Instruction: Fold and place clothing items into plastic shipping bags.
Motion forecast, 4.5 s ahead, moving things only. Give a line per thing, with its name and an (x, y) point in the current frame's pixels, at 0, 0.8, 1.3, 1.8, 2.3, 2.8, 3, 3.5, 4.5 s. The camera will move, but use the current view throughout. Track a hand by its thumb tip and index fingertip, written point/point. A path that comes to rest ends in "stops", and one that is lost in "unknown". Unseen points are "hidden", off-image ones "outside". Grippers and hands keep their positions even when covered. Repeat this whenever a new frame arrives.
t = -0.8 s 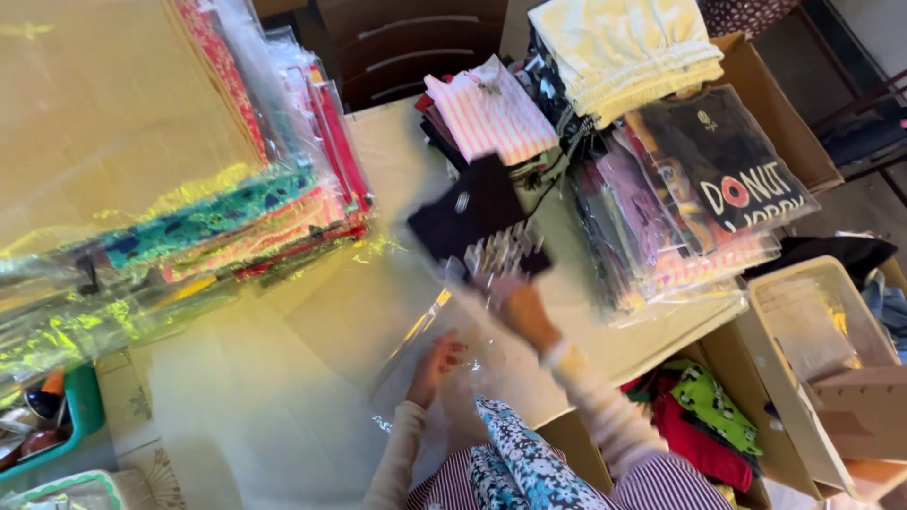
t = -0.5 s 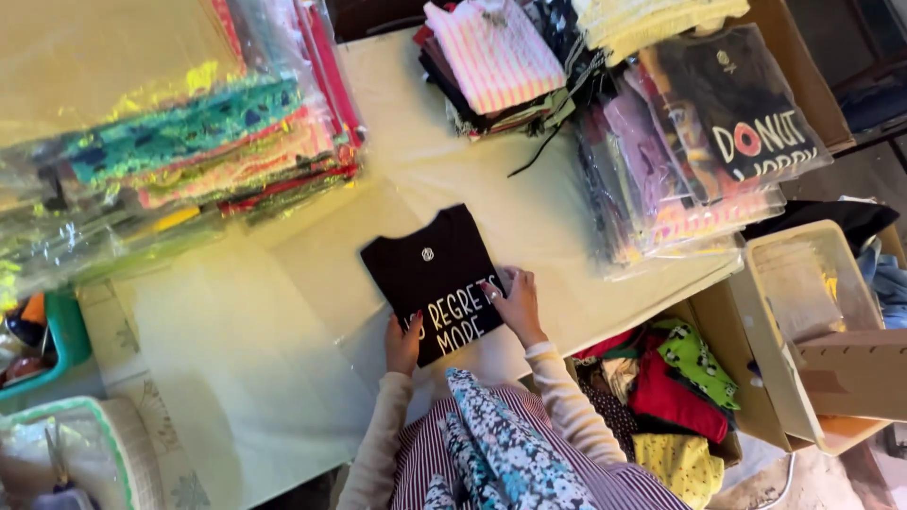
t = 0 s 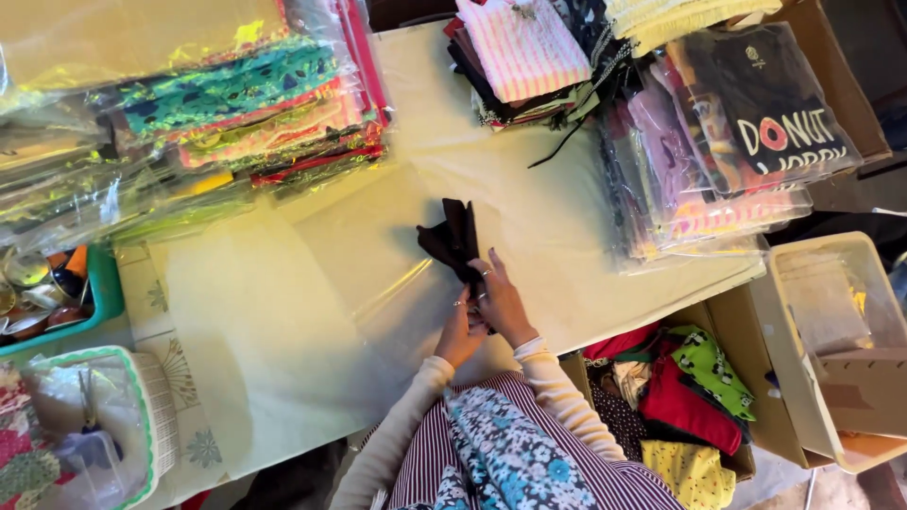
black printed t-shirt: (456, 248) (514, 257) (423, 284) (456, 286) (514, 293) (540, 287) (493, 272) (443, 323) (428, 258)
clear plastic bag: (376, 262) (370, 237) (379, 236) (359, 251) (363, 242) (390, 253) (379, 256) (398, 241) (425, 259)
left hand: (481, 319)/(463, 281) (428, 307)/(435, 292) (417, 296)/(423, 290) (433, 290)/(415, 274) (429, 292)/(426, 263) (464, 300)/(446, 283) (460, 300)/(447, 284) (433, 294)/(438, 274) (501, 333)/(512, 315)
right hand: (477, 293)/(472, 264) (536, 254)/(539, 250) (472, 318)/(459, 303) (476, 318)/(480, 294) (536, 303)/(523, 301) (543, 299)/(554, 281) (489, 315)/(492, 302) (455, 339)/(457, 336) (438, 290)/(439, 256)

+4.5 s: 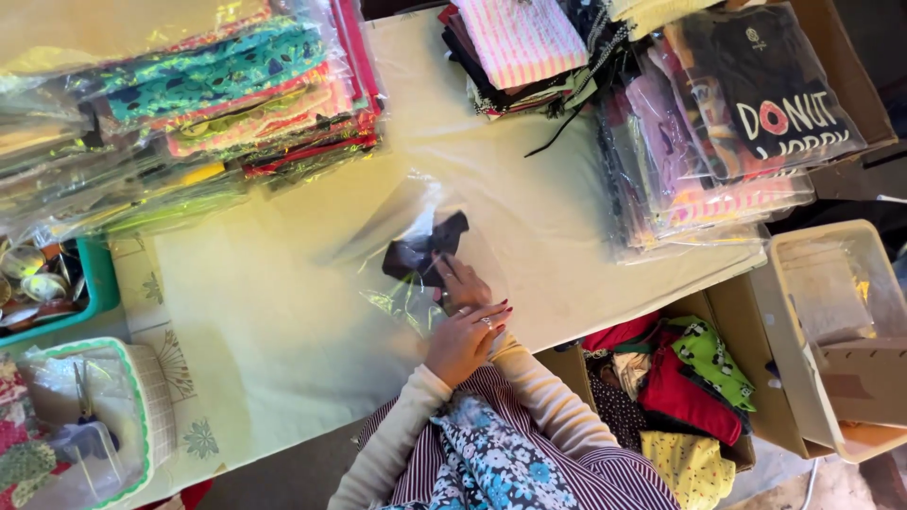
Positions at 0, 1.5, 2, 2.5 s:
black printed t-shirt: (427, 255) (457, 260) (437, 263) (439, 256)
clear plastic bag: (418, 255) (437, 254) (426, 253) (422, 245)
right hand: (436, 288)/(438, 253) (453, 286)/(450, 248) (438, 273)/(444, 234) (401, 293)/(400, 251)

